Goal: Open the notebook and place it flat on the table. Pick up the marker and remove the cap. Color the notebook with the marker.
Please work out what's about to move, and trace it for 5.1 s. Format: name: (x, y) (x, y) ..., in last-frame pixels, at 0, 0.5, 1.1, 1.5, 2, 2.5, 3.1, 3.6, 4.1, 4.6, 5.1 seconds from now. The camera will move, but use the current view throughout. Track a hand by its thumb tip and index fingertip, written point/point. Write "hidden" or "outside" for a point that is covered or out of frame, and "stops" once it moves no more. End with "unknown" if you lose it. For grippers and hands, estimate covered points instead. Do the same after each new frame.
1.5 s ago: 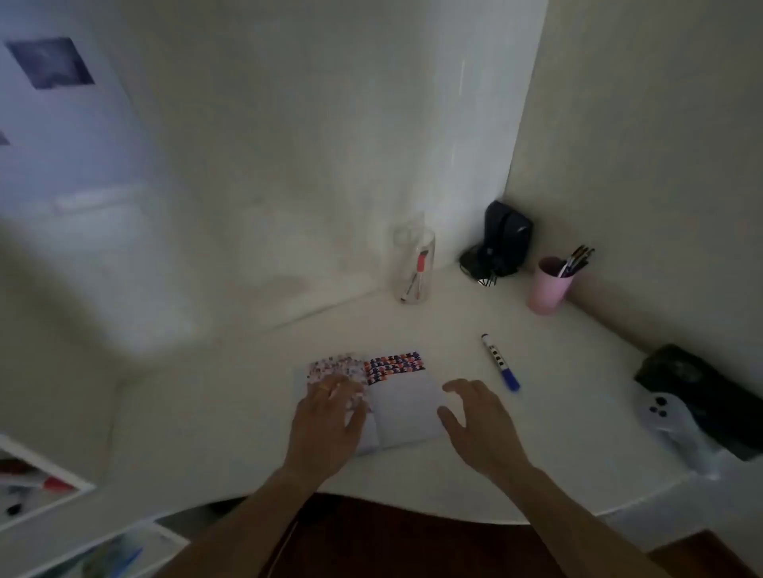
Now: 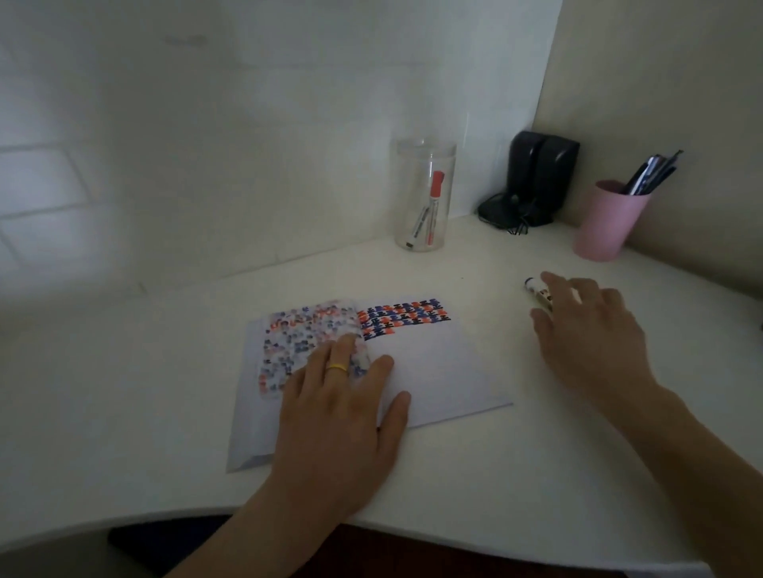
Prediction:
white marker with blue end: (544, 296) (442, 269) (430, 271) (428, 266) (469, 264) (448, 297) (445, 300) (446, 300) (443, 302) (451, 295) (457, 273)
blue marker cap: hidden (469, 314) (383, 293) (385, 287) (354, 289) (363, 312) (364, 317) (364, 317) (364, 317) (363, 317) (360, 302)
left hand: (397, 394)/(381, 364) (403, 370)/(389, 354) (392, 293)/(384, 290) (388, 279)/(377, 306) (360, 285)/(360, 302) (372, 311)/(382, 310) (373, 318)/(392, 306) (372, 318)/(391, 305) (372, 319)/(392, 306) (373, 319)/(392, 305) (370, 303)/(377, 299)
right hand: (541, 314)/(551, 281) (453, 283)/(445, 250) (408, 272)/(403, 280) (411, 264)/(399, 284) (438, 264)/(431, 268) (414, 310)/(417, 313) (415, 311)/(420, 314) (416, 312)/(421, 318) (412, 314)/(416, 314) (418, 306)/(420, 309) (446, 273)/(425, 273)

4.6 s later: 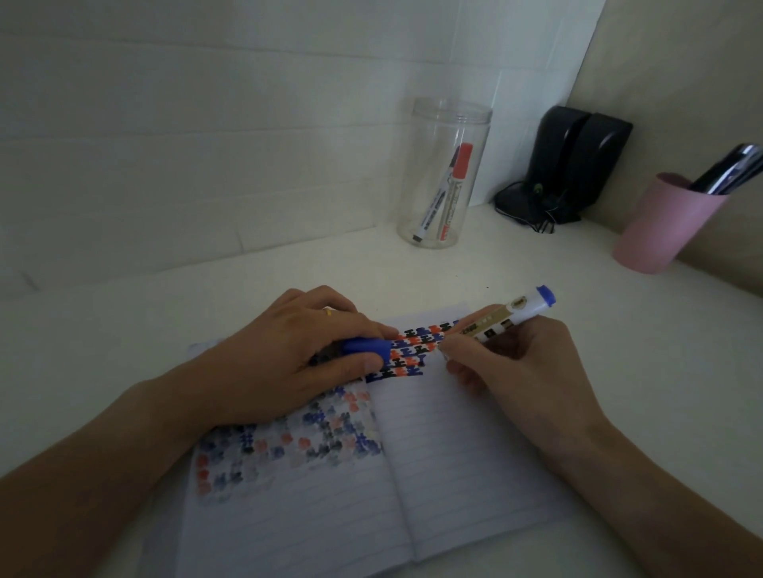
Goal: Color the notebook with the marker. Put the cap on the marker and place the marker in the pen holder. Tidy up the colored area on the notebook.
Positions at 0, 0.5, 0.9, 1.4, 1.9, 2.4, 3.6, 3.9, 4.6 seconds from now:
white marker with blue end: (494, 322) (506, 296) (477, 308) (450, 316) (451, 322) (411, 407) (429, 190) stops
blue marker cap: (365, 349) (360, 329) (359, 312) (370, 319) (376, 327) (404, 325) (447, 170) stops
left hand: (383, 357)/(408, 331) (380, 333)/(387, 323) (363, 317)/(383, 285) (377, 328)/(379, 301) (392, 328)/(396, 307) (391, 318)/(420, 274) (348, 294)/(355, 248) (367, 331)/(373, 299) (362, 355)/(380, 335)
right hand: (448, 336)/(448, 340) (496, 293)/(467, 293) (487, 306)/(459, 294) (466, 316)/(449, 305) (479, 318)/(441, 312) (415, 362)/(409, 325) (461, 72)/(461, 68) (466, 297)/(458, 282) (463, 363)/(452, 356)

